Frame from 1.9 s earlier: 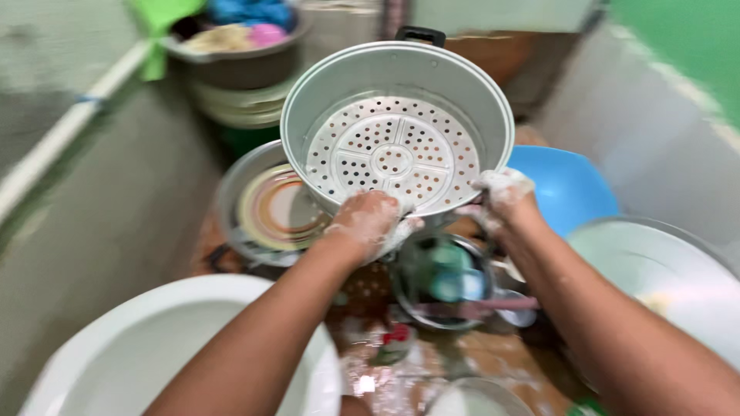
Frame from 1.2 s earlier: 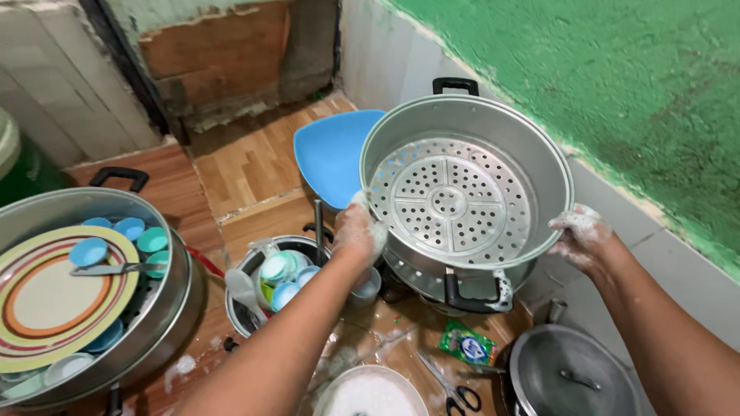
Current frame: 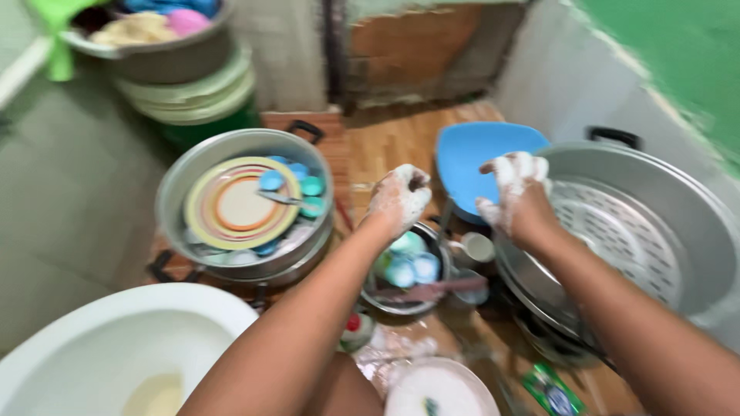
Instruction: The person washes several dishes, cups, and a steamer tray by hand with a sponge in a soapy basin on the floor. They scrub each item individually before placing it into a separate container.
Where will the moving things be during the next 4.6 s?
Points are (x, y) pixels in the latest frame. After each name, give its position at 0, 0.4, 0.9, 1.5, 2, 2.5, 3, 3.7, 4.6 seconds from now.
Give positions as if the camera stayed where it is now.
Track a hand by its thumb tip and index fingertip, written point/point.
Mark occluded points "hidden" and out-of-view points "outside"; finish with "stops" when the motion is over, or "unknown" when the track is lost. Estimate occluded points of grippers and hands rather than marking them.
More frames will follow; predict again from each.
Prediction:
yellow striped plate: (240, 203) (240, 203) (240, 203) (240, 203) (240, 203) (240, 203) (240, 203) (240, 203) (263, 188)
small blue cup: (271, 180) (269, 174) (268, 168) (345, 225) (423, 283) (436, 356) stops
metal knife with pale handle: (287, 200) (287, 200) (270, 186) (289, 156) (427, 262) (420, 374) (432, 337) stops
left hand: (425, 190)/(420, 181) (279, 175)/(274, 176) (255, 205)/(244, 201) (301, 183)/(293, 179) (415, 274)/(420, 272) (443, 323)/(442, 322) (443, 293)/(439, 289) (390, 233)/(392, 227) (240, 225)/(232, 229)
right hand: (480, 204)/(484, 169) (331, 189)/(324, 167) (293, 204)/(275, 175) (309, 179)/(315, 172) (436, 293)/(429, 281) (445, 381)/(440, 349) (450, 319)/(453, 320) (398, 259)/(401, 267) (303, 195)/(312, 189)

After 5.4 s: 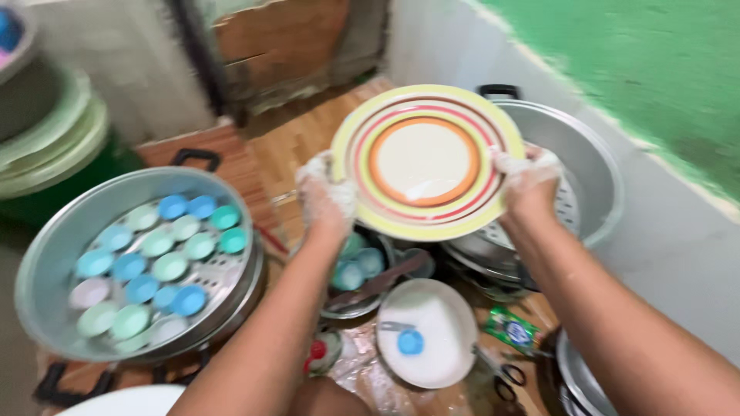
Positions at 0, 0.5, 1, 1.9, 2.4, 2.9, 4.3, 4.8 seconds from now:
yellow striped plate: (424, 161) (517, 200) (506, 218) (398, 158) stops
small teal cup: (225, 216) (225, 216) (225, 216) (225, 216) (225, 216) (225, 216) (234, 212) (245, 214)
left hand: (345, 178)/(331, 153) (480, 212)/(469, 207) (487, 213)/(478, 201) (236, 216)/(233, 204) (215, 236)/(212, 227) (220, 231)/(217, 220) (166, 289)/(170, 288) (162, 281)/(168, 282)
right hand: (499, 154)/(513, 151) (574, 207)/(587, 213) (546, 237)/(563, 232) (268, 211)/(262, 188) (239, 231)/(232, 212) (243, 230)/(237, 210) (235, 231)/(240, 226) (227, 253)/(222, 228)

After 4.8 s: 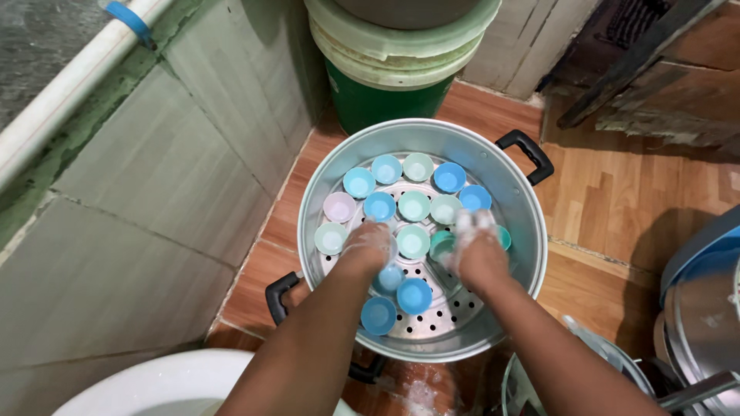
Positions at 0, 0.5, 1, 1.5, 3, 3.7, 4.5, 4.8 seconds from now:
small pale green cup: (414, 206) (414, 206) (415, 200) (398, 207) hidden hidden hidden hidden
small pale green cup: (445, 209) (452, 222) (440, 225) hidden hidden hidden hidden hidden
small teal cup: (499, 237) hidden hidden hidden outside hidden hidden hidden
small blue cup: (414, 296) (414, 296) (414, 296) (414, 296) (414, 296) (414, 296) (392, 283) (393, 282)
left hand: (381, 236)/(380, 236) (378, 206)/(381, 199) (397, 196)/(401, 188) (390, 192)/(390, 190) outside (391, 255)/(392, 244) (362, 245)/(362, 232) (365, 243)/(350, 233)
right hand: (449, 257)/(460, 225) (467, 241)/(472, 208) (458, 245)/(473, 225) (430, 260)/(435, 244) outside (433, 300)/(435, 280) (404, 306)/(407, 276) (408, 293)/(403, 256)

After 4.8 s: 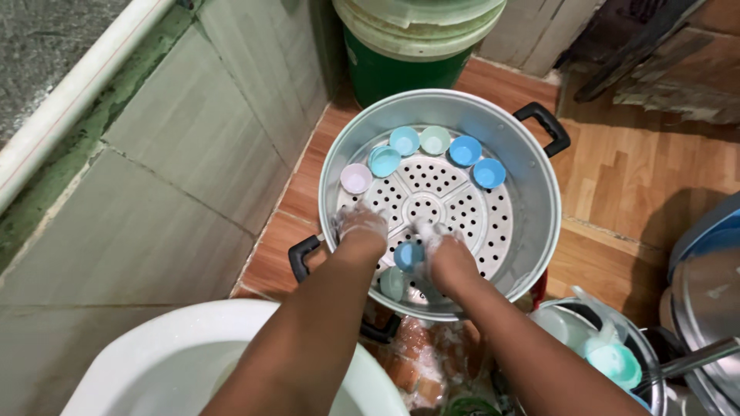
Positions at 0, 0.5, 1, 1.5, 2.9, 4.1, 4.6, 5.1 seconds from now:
small pale green cup: (435, 140) (435, 140) (435, 140) (435, 140) (435, 140) (432, 161) (485, 179) hidden
small blue cup: (465, 150) (465, 150) (465, 150) (465, 150) (461, 154) hidden (500, 194) hidden
small blue cup: (408, 255) (414, 238) hidden hidden hidden hidden hidden hidden
left hand: (381, 217)/(366, 207) (374, 182)/(377, 154) (380, 186)/(368, 170) (383, 179)/(384, 160) (409, 171)/(414, 143) (427, 171)/(430, 151) (485, 196)/(473, 168) (584, 370)/(558, 308)
right hand: (423, 267)/(419, 231) (418, 246)/(419, 236) (438, 236)/(434, 209) (391, 293)/(394, 267) (454, 176)/(461, 145) (467, 178)/(461, 160) (485, 209)/(492, 172) (580, 404)/(590, 359)

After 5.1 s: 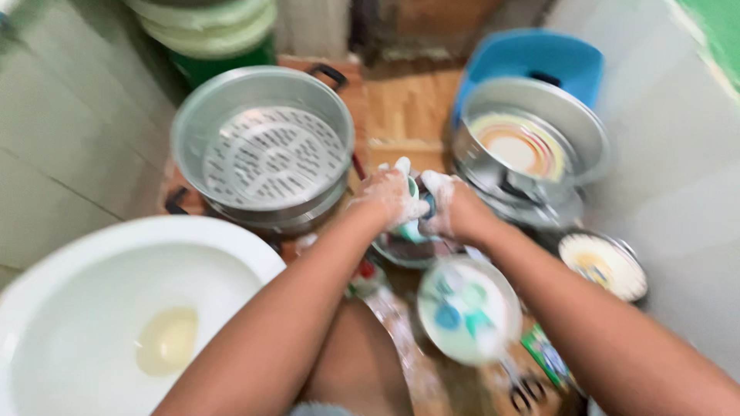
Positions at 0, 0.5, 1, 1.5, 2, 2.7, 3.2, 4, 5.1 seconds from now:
soapy yellow sponge: hidden hidden hidden hidden hidden hidden (485, 315) (526, 357) (512, 362)
left hand: (422, 211)/(400, 180) (486, 299)/(462, 276) (469, 318)/(466, 285) (473, 310)/(455, 282) (449, 321)/(439, 293) (462, 318)/(449, 291) (445, 315)/(431, 288) (462, 312)/(463, 307) (486, 335)/(483, 332)
right hand: (420, 230)/(420, 200) (496, 304)/(490, 283) (479, 318)/(471, 294) (488, 321)/(482, 320) (470, 314)/(465, 318) (469, 329)/(475, 336) (475, 323)/(482, 321) (524, 325)/(515, 317) (540, 315)/(538, 320)

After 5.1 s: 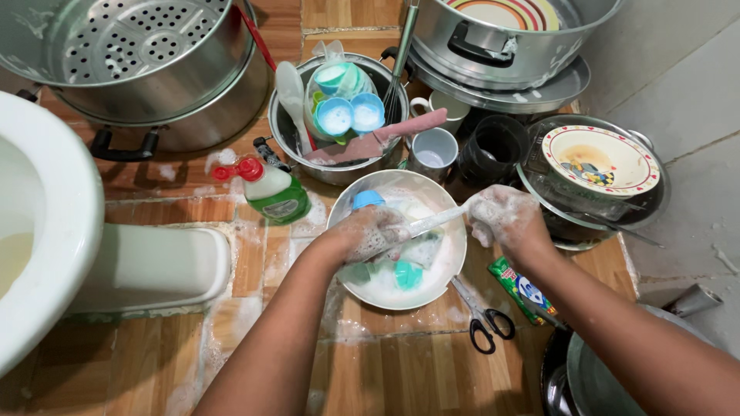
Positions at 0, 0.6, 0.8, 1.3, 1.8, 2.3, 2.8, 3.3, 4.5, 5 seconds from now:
metal knife with pale handle: (425, 224) (431, 215) (439, 209) (406, 201) (374, 203) (387, 266) (355, 211) (325, 156) stops
soapy yellow sponge: (419, 251) (419, 251) (419, 251) (419, 251) (398, 229) (362, 180) (388, 203) (411, 220) (431, 232) (418, 238)
left hand: (407, 237)/(407, 238) (398, 223)/(398, 218) (391, 214)/(392, 204) (392, 213)/(392, 204) (378, 216)/(371, 209) (374, 195)/(391, 188) (310, 138)/(331, 148) (369, 207)/(370, 221) (405, 235)/(407, 224) (399, 200)/(409, 206)
right hand: (473, 205)/(472, 212) (493, 209)/(497, 215) (506, 211)/(509, 214) (499, 203)/(507, 213) (402, 244)/(402, 220) (374, 215)/(370, 188) (413, 223)/(417, 215) (415, 239)/(416, 231) (433, 213)/(426, 196) (418, 256)/(417, 226)

